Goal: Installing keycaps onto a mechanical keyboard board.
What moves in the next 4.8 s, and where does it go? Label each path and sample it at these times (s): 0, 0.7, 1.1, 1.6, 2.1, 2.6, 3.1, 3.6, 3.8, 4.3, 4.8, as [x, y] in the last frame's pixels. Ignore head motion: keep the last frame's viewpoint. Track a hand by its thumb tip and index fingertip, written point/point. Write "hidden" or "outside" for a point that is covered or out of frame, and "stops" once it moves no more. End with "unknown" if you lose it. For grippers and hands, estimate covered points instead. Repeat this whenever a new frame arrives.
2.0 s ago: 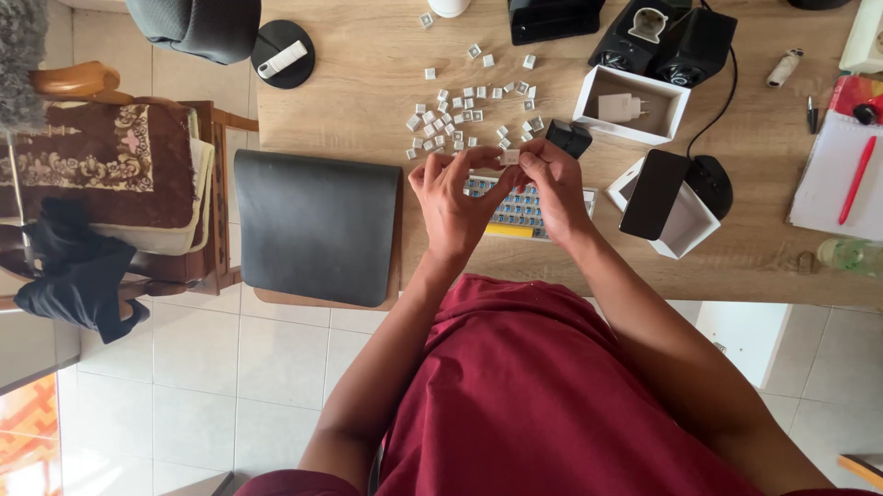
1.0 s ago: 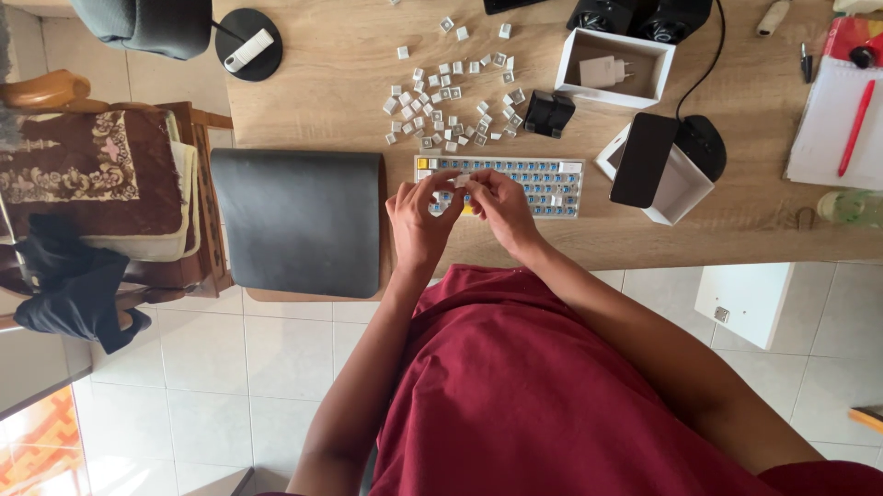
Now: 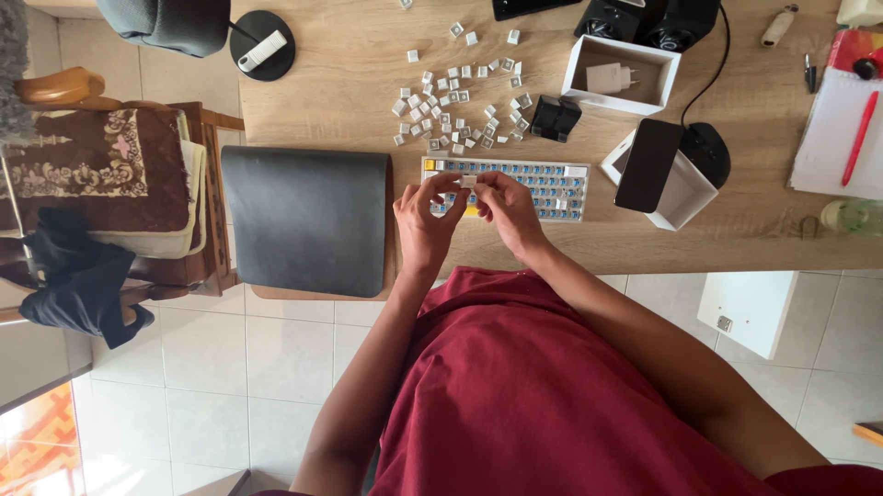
white keycap: [468, 180] [469, 181] [468, 183] [467, 186] [468, 203] [482, 136] [476, 130] [468, 117] stops
left hand: [465, 193]/[458, 177] [464, 195]/[457, 180] [463, 196]/[455, 176] [458, 196]/[453, 180] [464, 210]/[457, 203] [438, 188]/[436, 189] [412, 199]/[410, 200] [409, 205]/[409, 208] [410, 206]/[410, 207] [409, 209]/[408, 211] [402, 211]/[408, 212]
right hand: [479, 188]/[473, 191] [478, 189]/[474, 192] [475, 191]/[474, 195] [474, 193]/[472, 196] [473, 212]/[476, 207] [482, 137]/[489, 140] [478, 130]/[483, 134] [474, 117]/[478, 114] [475, 115]/[475, 112] [475, 127]/[477, 125] [472, 125]/[470, 117]

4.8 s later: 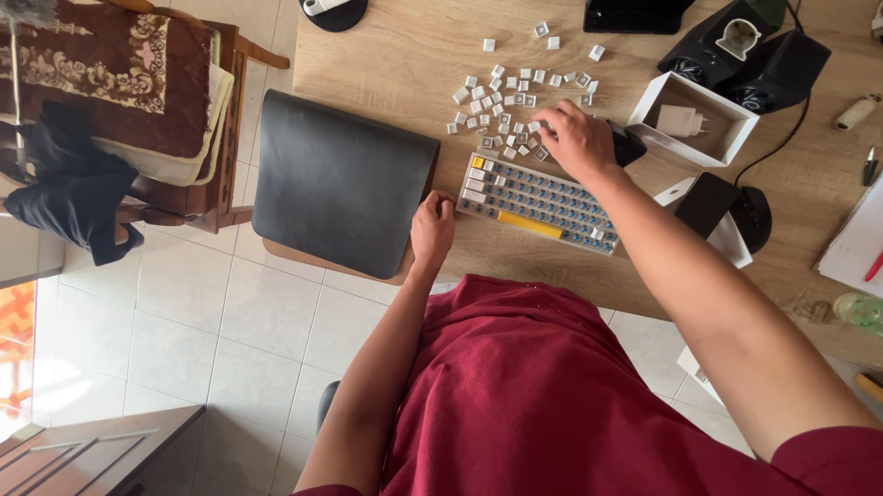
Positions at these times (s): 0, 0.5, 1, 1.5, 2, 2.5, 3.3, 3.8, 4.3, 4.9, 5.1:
white keycap: hidden hidden hidden hidden hidden hidden hidden [556, 134] [539, 140] [501, 197] [501, 194]
left hand: [445, 199]/[449, 202] [448, 201]/[450, 201] [449, 202]/[449, 202] [449, 203]/[449, 203] [449, 202]/[449, 203] [450, 203]/[450, 204] [448, 204]/[448, 205] [448, 205]/[448, 206] [447, 205]/[448, 205] [467, 198]/[458, 190] [476, 196]/[463, 189]
right hand: [539, 131]/[539, 122] [539, 130]/[533, 118] [543, 126]/[547, 117] [545, 131]/[546, 108] [554, 121]/[546, 112] [547, 134]/[558, 122] [545, 138]/[551, 128] [542, 131]/[560, 126] [542, 142]/[551, 137] [496, 205]/[512, 195] [494, 203]/[512, 192]

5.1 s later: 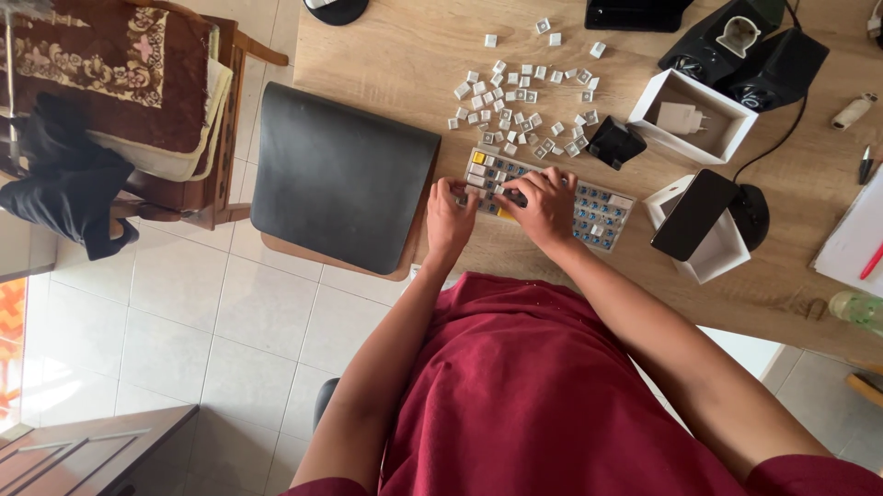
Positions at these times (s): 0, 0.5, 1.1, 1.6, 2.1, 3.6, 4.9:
left hand: [474, 191]/[461, 184] [496, 189]/[463, 177] [487, 186]/[464, 170] [492, 189]/[464, 171] [492, 185]/[464, 172] [478, 187]/[461, 175] [493, 191]/[460, 174]
right hand: [493, 198]/[510, 187] [491, 198]/[511, 189] [496, 196]/[510, 188] [495, 197]/[512, 188] [494, 196]/[512, 189] [496, 198]/[503, 188] [503, 192]/[526, 161]

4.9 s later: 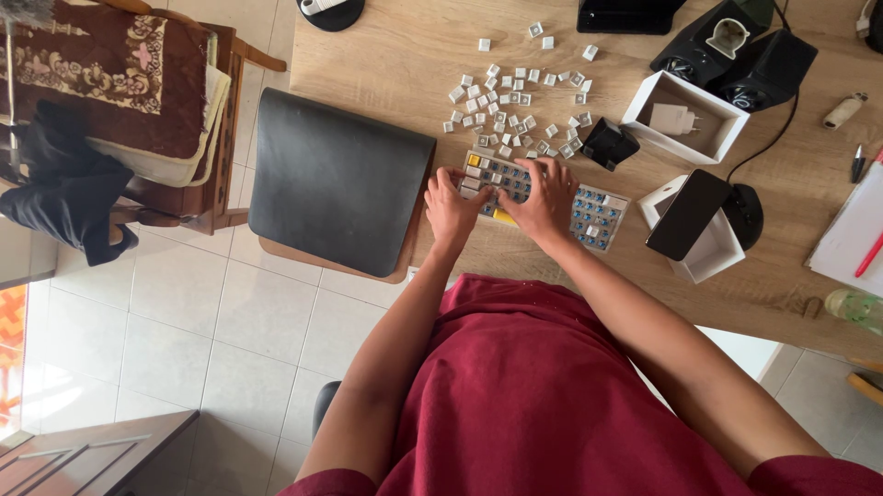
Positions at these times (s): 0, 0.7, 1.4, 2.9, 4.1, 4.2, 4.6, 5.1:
left hand: [490, 193]/[458, 177] [493, 193]/[458, 175] [492, 194]/[457, 174] [493, 196]/[456, 177] [487, 200]/[454, 178] [488, 200]/[455, 178] [489, 201]/[456, 179] [477, 186]/[477, 163]
right hand: [501, 194]/[523, 163] [497, 191]/[514, 163] [497, 193]/[516, 163] [499, 190]/[513, 163] [498, 194]/[512, 163] [497, 194]/[511, 164] [497, 194]/[512, 165] [588, 228]/[598, 225]

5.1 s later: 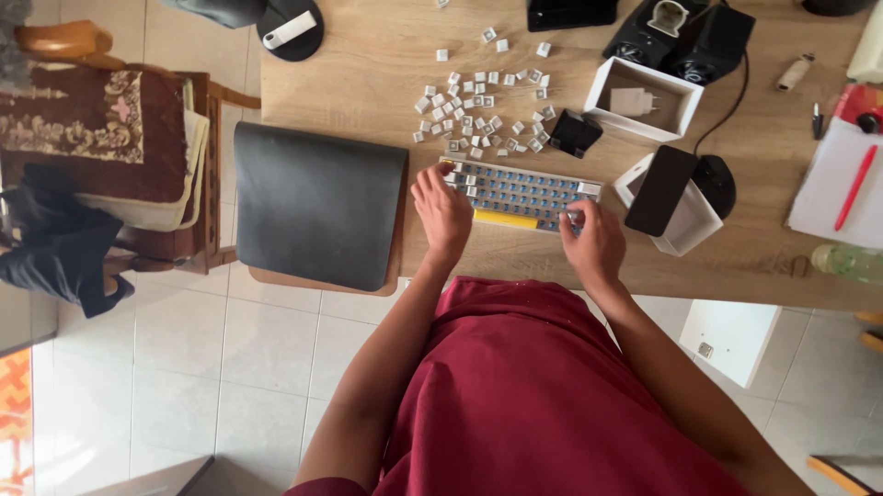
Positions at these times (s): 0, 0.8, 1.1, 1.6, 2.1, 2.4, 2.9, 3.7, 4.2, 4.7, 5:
left hand: [450, 191]/[447, 169] [556, 244]/[563, 190] [561, 238]/[573, 181] [559, 236]/[573, 180] [560, 237]/[573, 180] [559, 240]/[574, 175] [557, 234]/[575, 170] [571, 238]/[577, 206] [571, 232]/[576, 218] stops
right hand: [562, 215]/[571, 211] [567, 223]/[585, 222] [568, 223]/[586, 220] [566, 217]/[587, 218] [571, 216]/[589, 218] [567, 221]/[589, 222] [565, 227]/[585, 225] [588, 223]/[573, 227] [584, 225]/[572, 235] [587, 231]/[574, 232] [579, 229]/[569, 232]

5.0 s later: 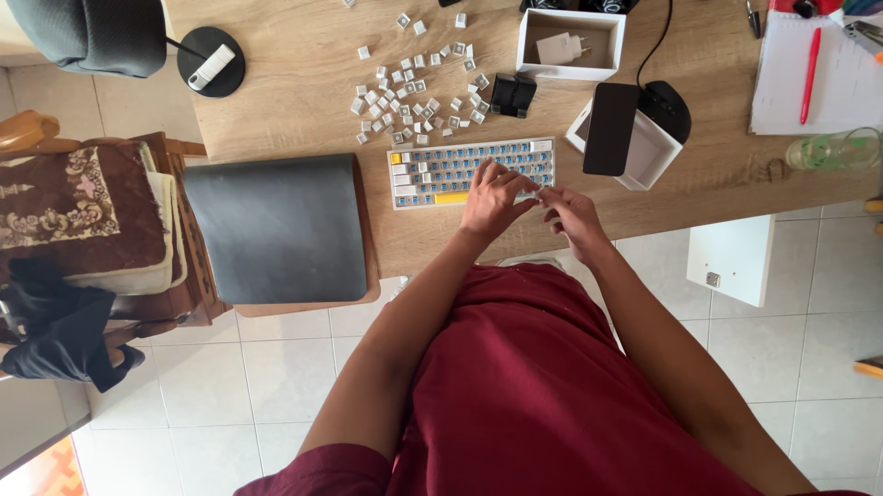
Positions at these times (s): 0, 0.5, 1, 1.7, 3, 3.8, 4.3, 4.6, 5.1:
right hand: [545, 193]/[537, 199] [551, 189]/[544, 196] [554, 191]/[545, 195] [546, 201]/[541, 198] [539, 189]/[541, 201] [548, 191]/[551, 194] stops

